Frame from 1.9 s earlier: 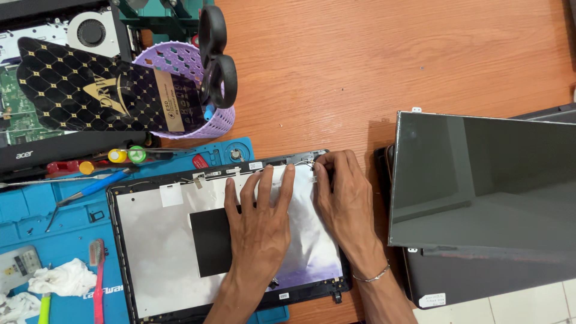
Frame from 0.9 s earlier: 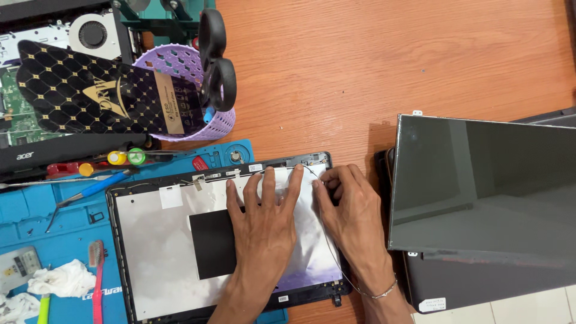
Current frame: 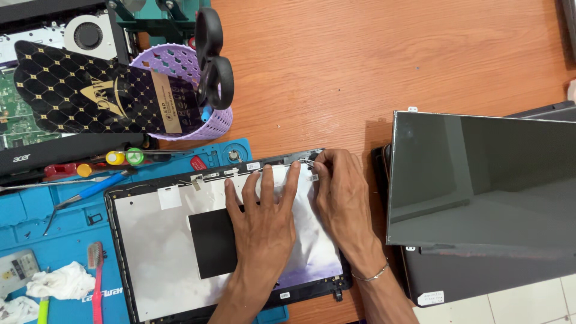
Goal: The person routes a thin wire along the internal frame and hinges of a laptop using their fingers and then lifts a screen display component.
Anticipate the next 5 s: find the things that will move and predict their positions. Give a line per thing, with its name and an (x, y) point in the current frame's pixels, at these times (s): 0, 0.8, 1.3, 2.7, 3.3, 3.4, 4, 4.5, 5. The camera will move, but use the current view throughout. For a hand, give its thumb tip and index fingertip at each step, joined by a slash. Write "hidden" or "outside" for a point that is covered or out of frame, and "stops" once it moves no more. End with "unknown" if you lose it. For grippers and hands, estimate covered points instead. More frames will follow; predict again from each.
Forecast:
thin white wire: (312, 166) (306, 159) (307, 158) (313, 166) (306, 170) (304, 171) (285, 173) (280, 175) (288, 172)
left hand: (283, 206)/(295, 165) (284, 206)/(295, 167) (283, 206)/(295, 167) (284, 202)/(278, 167) (283, 205)/(275, 170) (277, 207)/(270, 172) (254, 212)/(244, 178) (249, 209)/(241, 180) (262, 201)/(262, 171)
right hand: (318, 163)/(323, 163) (307, 158)/(316, 160) (311, 157)/(316, 158) (315, 184)/(317, 179) (309, 200)/(306, 183) (307, 203)/(303, 186) (285, 206)/(280, 188) (287, 205)/(277, 194) (292, 204)/(292, 186)

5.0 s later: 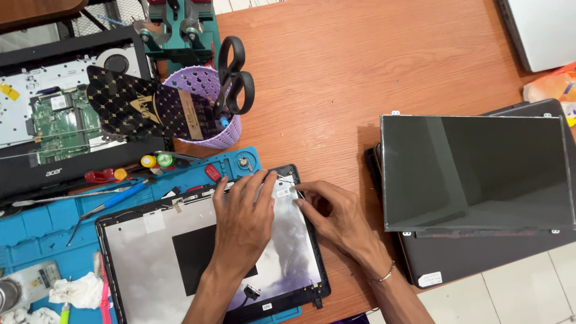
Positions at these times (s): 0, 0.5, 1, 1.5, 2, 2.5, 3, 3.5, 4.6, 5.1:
thin white wire: (290, 183) (293, 185) (299, 189) (315, 208) (296, 196) stops
LCD screen panel: (475, 173) (475, 173) (475, 173) (475, 173) (475, 173) (463, 159) (460, 158) (459, 158) (462, 150) (458, 149)
dark closed laptop with white sticker: (486, 248) (486, 248) (486, 248) (486, 248) (486, 248) (479, 233) (473, 231) (473, 232) (478, 223) (473, 220)
left hand: (272, 202)/(272, 174) (273, 200)/(277, 174) (285, 200)/(286, 176) (308, 192)/(306, 195) (361, 201)/(348, 166) (365, 205)/(342, 167) (367, 204)/(342, 167) (373, 206)/(350, 165) (407, 206)/(383, 156) (414, 203)/(394, 154)
right hand: (299, 204)/(298, 188) (305, 201)/(303, 192) (307, 203)/(309, 180) (348, 207)/(345, 184) (456, 193)/(461, 177) (554, 190)/outside (572, 201)/outside outside outside outside

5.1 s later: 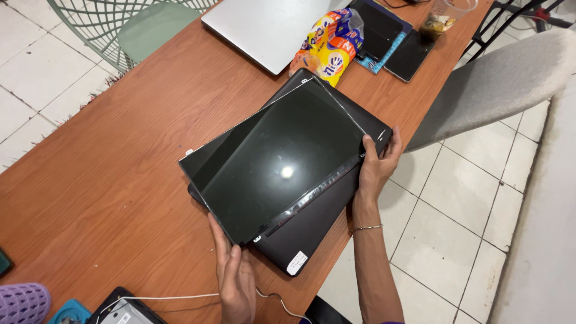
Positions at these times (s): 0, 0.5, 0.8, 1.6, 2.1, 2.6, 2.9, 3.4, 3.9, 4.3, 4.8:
thin white wire: (193, 296) (193, 296) (193, 296) (170, 267) (166, 266) (175, 267) (172, 266) (168, 259) (168, 261) (164, 260) (170, 260)
LCD screen panel: (277, 160) (290, 148) stops
left hand: (240, 247)/(212, 213) (224, 249)/(212, 221) (195, 276)/(187, 247) outside/(97, 321) (104, 316)/(98, 302) (104, 319)/(101, 299) (110, 319)/(105, 298) (112, 320)/(110, 297) (106, 320)/(102, 302) (108, 319)/(103, 296) (115, 315)/(106, 293)
right hand: (367, 137)/(397, 127) (352, 158)/(393, 136) (281, 197)/(305, 160) (136, 301)/(126, 282) (136, 291)/(137, 277) (143, 289)/(147, 282) (137, 285)/(141, 278) (133, 274)/(134, 267) (133, 275)/(134, 268) (129, 274)/(131, 268) (134, 276)/(133, 269)

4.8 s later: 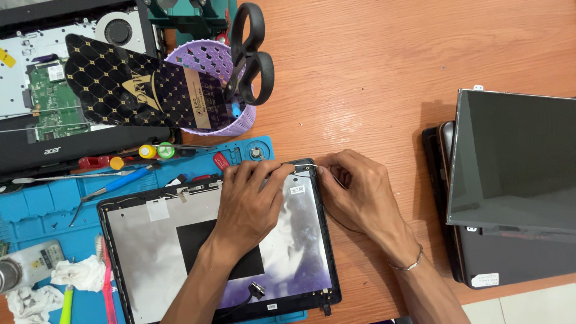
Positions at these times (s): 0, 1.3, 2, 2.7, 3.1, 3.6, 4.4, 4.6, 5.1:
thin white wire: (313, 166) (311, 170) (311, 173) (310, 171) (313, 180) (318, 186) (327, 176) (325, 176) (326, 162)
left hand: (280, 187)/(290, 165) (277, 192)/(304, 166) (278, 192)/(307, 171) (273, 188)/(285, 163) (273, 188)/(285, 166) (274, 188)/(286, 166) (273, 187)/(285, 164) (274, 187)/(286, 165) (274, 190)/(289, 167)
right hand: (320, 170)/(320, 162) (323, 185)/(316, 172) (318, 206)/(313, 180) (319, 201)/(312, 179) (307, 197)/(322, 190) (318, 195)/(325, 193) (316, 176)/(317, 180) (320, 177)/(323, 179) (326, 164)/(329, 165)

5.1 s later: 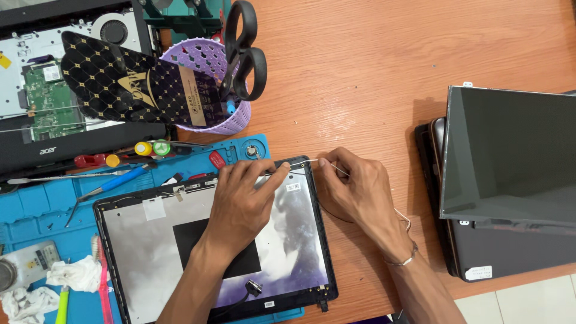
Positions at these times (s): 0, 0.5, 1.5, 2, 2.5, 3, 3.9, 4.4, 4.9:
thin white wire: (322, 161) (318, 157) (314, 179) (326, 161) (321, 177) (310, 179) (307, 184) (310, 193) (305, 192)
left hand: (271, 188)/(285, 165) (269, 192)/(294, 163) (270, 191)/(297, 161) (275, 189)/(300, 163) (269, 191)/(301, 163) (272, 190)/(303, 165) (272, 197)/(295, 159) (264, 194)/(298, 166) (265, 195)/(298, 167)
right hand: (322, 162)/(325, 163) (321, 158)/(325, 159) (313, 188)/(322, 188) (330, 166)/(338, 170) (321, 185)/(331, 185) (312, 199)/(318, 193) (308, 209)/(318, 207) (318, 217)/(316, 203) (318, 223)/(306, 200)

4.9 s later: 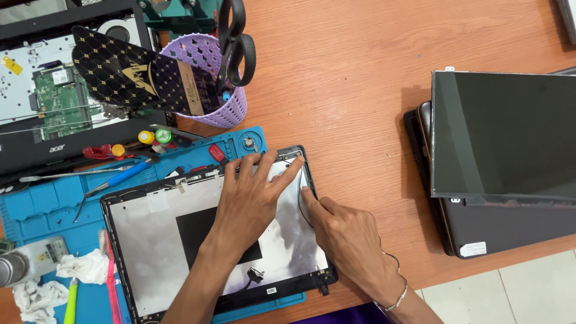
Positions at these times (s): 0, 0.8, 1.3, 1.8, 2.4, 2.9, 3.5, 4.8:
thin white wire: (305, 183) (316, 181) (322, 178) (315, 182) (313, 190) (311, 194) (311, 199) (315, 206)
left hand: (267, 187)/(297, 157) (260, 188)/(302, 160) (262, 187)/(304, 160) (261, 187)/(302, 161) (261, 195)/(309, 175) (261, 204)/(306, 181) (259, 203)/(306, 182) (259, 209)/(302, 177)
right hand: (319, 213)/(306, 191) (327, 205)/(323, 186) (338, 203)/(330, 179) (329, 206)/(323, 191) (321, 218)/(316, 197) (313, 220)/(309, 199) (319, 228)/(314, 206) (325, 235)/(320, 208)

